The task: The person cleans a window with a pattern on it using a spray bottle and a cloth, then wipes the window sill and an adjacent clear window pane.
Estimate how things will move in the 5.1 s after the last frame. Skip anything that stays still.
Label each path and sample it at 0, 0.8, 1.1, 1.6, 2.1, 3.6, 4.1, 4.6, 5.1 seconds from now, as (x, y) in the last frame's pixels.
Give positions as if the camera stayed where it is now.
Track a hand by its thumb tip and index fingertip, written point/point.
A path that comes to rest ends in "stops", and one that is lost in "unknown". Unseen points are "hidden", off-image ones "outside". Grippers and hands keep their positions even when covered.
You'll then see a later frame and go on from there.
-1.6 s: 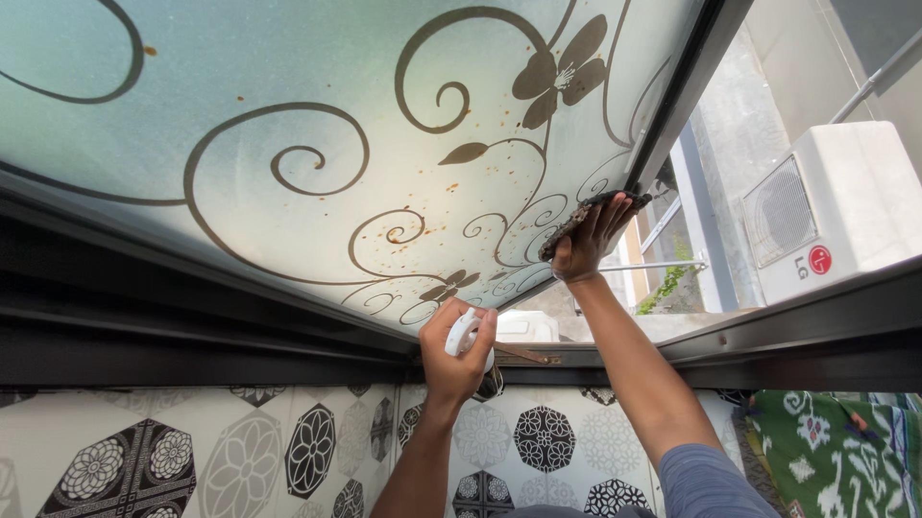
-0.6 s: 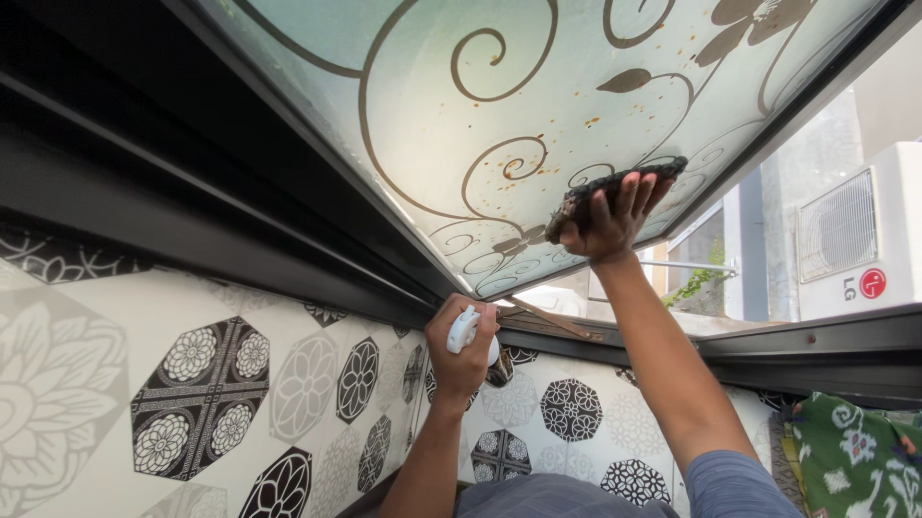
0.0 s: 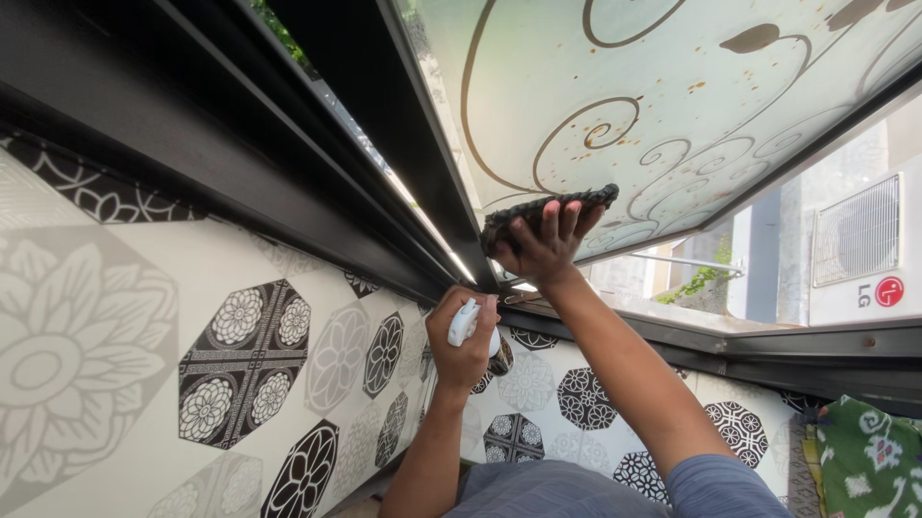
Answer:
spray bottle with white trigger head: (474, 331) (462, 319) (467, 320) (478, 313) (475, 319) (414, 367) (415, 357) (394, 360) (356, 356)
brown and black woven cloth: (545, 210) (578, 161) (540, 227) (632, 168) (542, 244) (476, 104) (493, 184) (478, 156) (468, 22)
left hand: (494, 300)/(491, 312) (479, 290)/(480, 299) (482, 292)/(480, 308) (498, 288)/(494, 299) (490, 292)/(490, 303) (441, 336)/(444, 335) (442, 324)/(444, 330) (420, 319)/(426, 327) (392, 319)/(394, 341)
right hand: (496, 246)/(512, 218) (530, 211)/(580, 164) (501, 253)/(518, 231) (594, 206)/(654, 163) (503, 274)/(516, 254) (414, 143)/(447, 81) (440, 206)/(440, 171) (403, 192)/(401, 132) (338, 67)/outside

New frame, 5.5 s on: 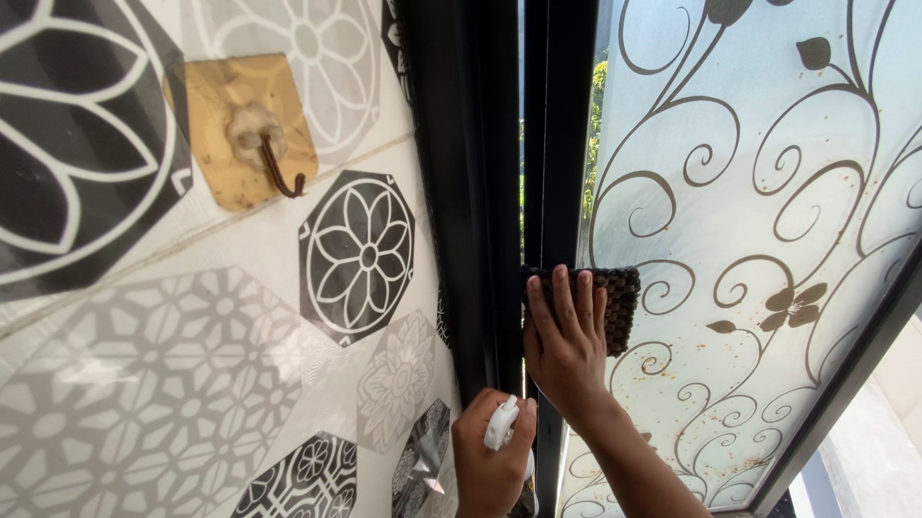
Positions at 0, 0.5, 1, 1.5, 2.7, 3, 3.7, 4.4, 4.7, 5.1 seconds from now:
spray bottle with white trigger head: (506, 430) (503, 450) (513, 497) outside outside outside (506, 516) (483, 503) (466, 498) (462, 483)
brown and black woven cloth: (582, 307) (602, 259) (571, 375) (581, 381) (528, 419) (526, 408) (517, 407) (509, 360) (493, 306) (502, 260)
left hand: (532, 403)/(527, 421) (530, 426)/(529, 442) (532, 461)/(537, 470) (518, 484)/(521, 492) (527, 497)/(527, 497) (527, 486)/(529, 489) (520, 478)/(522, 486) (506, 472)/(507, 483) (495, 461)/(496, 469) (489, 451)/(489, 458)
right hand: (532, 315)/(531, 278) (545, 270)/(543, 226) (524, 391)/(524, 365) (555, 393)/(544, 388) (499, 432)/(513, 402) (503, 414)/(514, 382) (488, 426)/(505, 387) (476, 384)/(498, 337) (457, 323)/(479, 273) (459, 274)/(457, 223)

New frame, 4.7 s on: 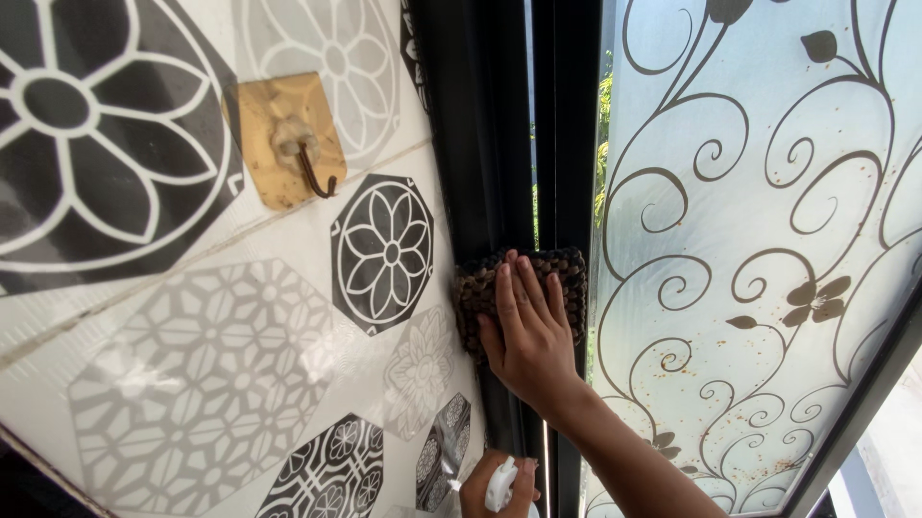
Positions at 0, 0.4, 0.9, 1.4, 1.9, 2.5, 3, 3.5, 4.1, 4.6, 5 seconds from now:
spray bottle with white trigger head: (503, 486) (498, 475) (509, 491) (521, 510) outside outside (540, 513) (518, 479) (504, 440) outside outside
brown and black woven cloth: (520, 296) (527, 249) (528, 295) (537, 242) (564, 425) (559, 356) (566, 431) (546, 367) (540, 299) (550, 449) (542, 428)
left hand: (529, 451)/(531, 459) (524, 444)/(524, 450) (531, 446)/(531, 453) (535, 443)/(535, 450) (549, 497)/(548, 506) (565, 486)/(565, 493) (560, 482)/(558, 487) (541, 443)/(541, 455) (531, 402)/(534, 412) outside outside
right hand: (486, 314)/(505, 265) (486, 265)/(482, 215) (491, 304)/(472, 271) (496, 263)/(479, 222) (531, 448)/(519, 428) (524, 382)/(512, 356) (534, 453)/(524, 428) (506, 386)/(498, 355) (499, 320)/(489, 283) (519, 478)/(508, 457) (513, 449)/(500, 435)

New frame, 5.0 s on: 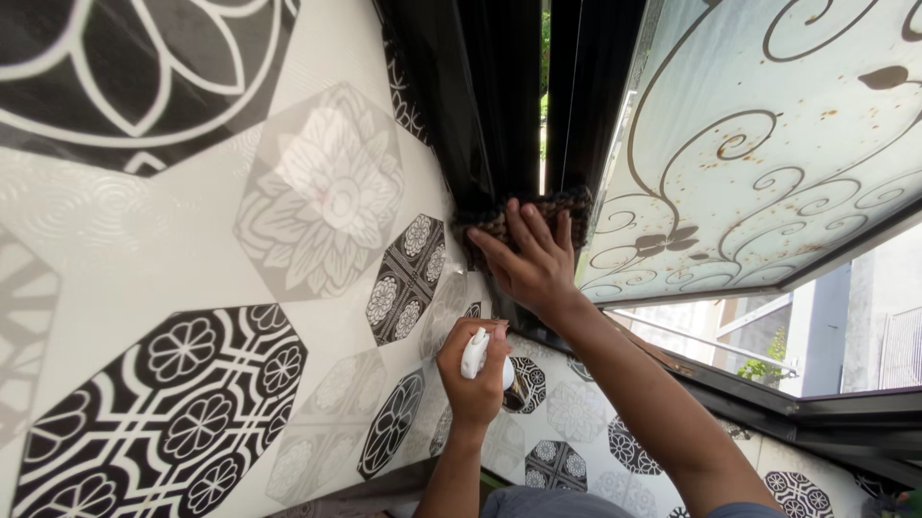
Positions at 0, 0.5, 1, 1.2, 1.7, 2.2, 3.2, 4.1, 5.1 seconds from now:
spray bottle with white trigger head: (487, 361) (489, 361) (495, 369) (497, 374) (504, 392) (516, 398) (547, 416) (563, 358) (570, 352)
brown and black woven cloth: (524, 226) (533, 266) (530, 242) (528, 269) (552, 334) (553, 352) (594, 377) (621, 387) (616, 340)
left hand: (500, 330)/(503, 333) (502, 334)/(504, 334) (510, 346)/(507, 347) (508, 353)/(505, 352) (514, 377)/(511, 376) (525, 384)/(522, 385) (561, 406)/(556, 397) (581, 339)/(570, 348) (591, 335)/(580, 344)
right hand: (486, 244)/(473, 229) (491, 290)/(490, 267) (485, 263)/(483, 248) (492, 288)/(489, 276) (538, 353)/(512, 338) (546, 371)/(525, 348) (579, 387)/(583, 366) (605, 389)/(613, 372) (593, 346)/(599, 331)

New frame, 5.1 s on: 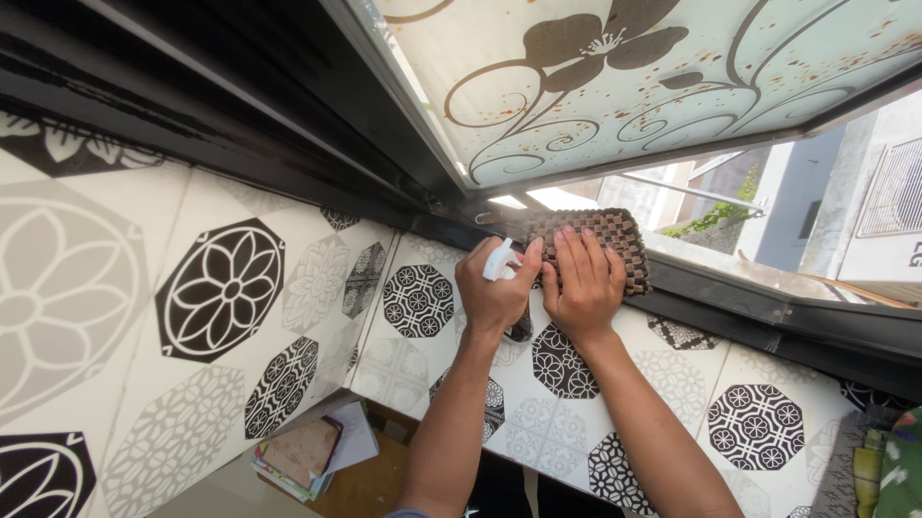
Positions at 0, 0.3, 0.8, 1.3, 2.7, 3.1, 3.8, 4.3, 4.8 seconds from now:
spray bottle with white trigger head: (504, 279) (513, 272) (495, 274) (490, 279) (476, 290) (472, 292) (475, 295) (471, 296) (479, 295)
brown and black woven cloth: (588, 248) (588, 246) (587, 249) (586, 250) (554, 185) (562, 200) (585, 197) (516, 208) (568, 204)
left hand: (541, 245)/(522, 263) (552, 246)/(534, 252) (524, 237)/(510, 256) (511, 241)/(500, 261) (488, 254)/(485, 264) (482, 257)/(481, 269) (483, 259)/(480, 268) (477, 261)/(476, 269) (487, 263)/(486, 270)
right hand: (548, 260)/(559, 233) (552, 260)/(561, 235) (550, 262)/(561, 236) (550, 263)/(561, 238) (539, 219)/(512, 206) (553, 223)/(532, 193) (570, 228)/(552, 188) (494, 240)/(485, 196) (542, 235)/(544, 191)

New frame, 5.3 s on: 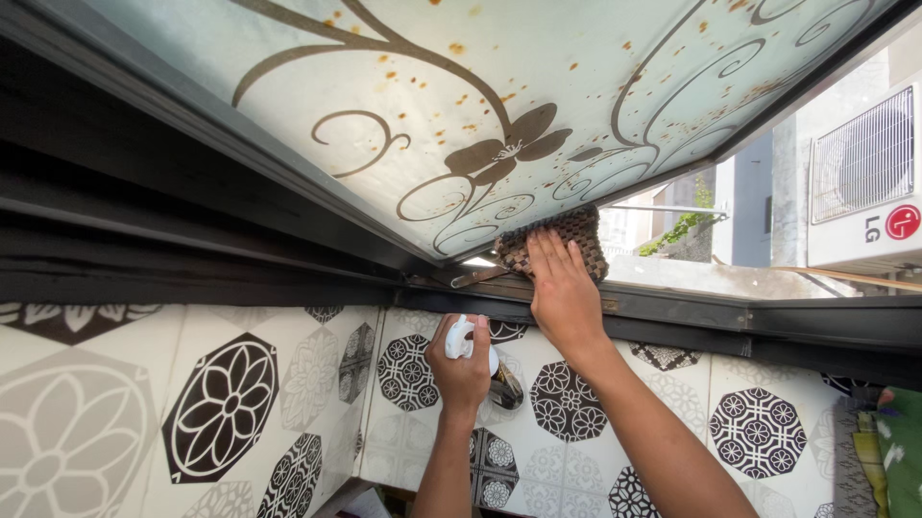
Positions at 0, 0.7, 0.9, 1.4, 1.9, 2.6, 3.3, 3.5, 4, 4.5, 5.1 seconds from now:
spray bottle with white trigger head: (478, 355) (528, 334) (529, 334) (530, 329) (537, 331) (531, 343) (530, 364) (532, 368) (527, 402) (503, 436) (486, 435)
brown and black woven cloth: (553, 243) (583, 232) (648, 209) (621, 220) (718, 181) (723, 182) (697, 191) (699, 189) (646, 330) (531, 323) (617, 336)
left hand: (483, 319)/(483, 325) (539, 302)/(535, 304) (539, 303)/(537, 305) (543, 303)/(543, 303) (554, 307)/(551, 306) (546, 317)/(544, 316) (544, 339)/(542, 336) (545, 342)/(541, 339) (544, 373)/(542, 368) (520, 407)/(514, 400) (508, 410)/(504, 405)
right hand: (541, 278)/(533, 239) (576, 264)/(568, 224) (631, 239)/(637, 197) (610, 251)/(607, 209) (693, 211)/(699, 172) (704, 206)/(711, 172) (684, 221)/(685, 179) (673, 218)/(681, 180) (639, 360)/(626, 322) (513, 355)/(515, 314) (573, 367)/(608, 323)

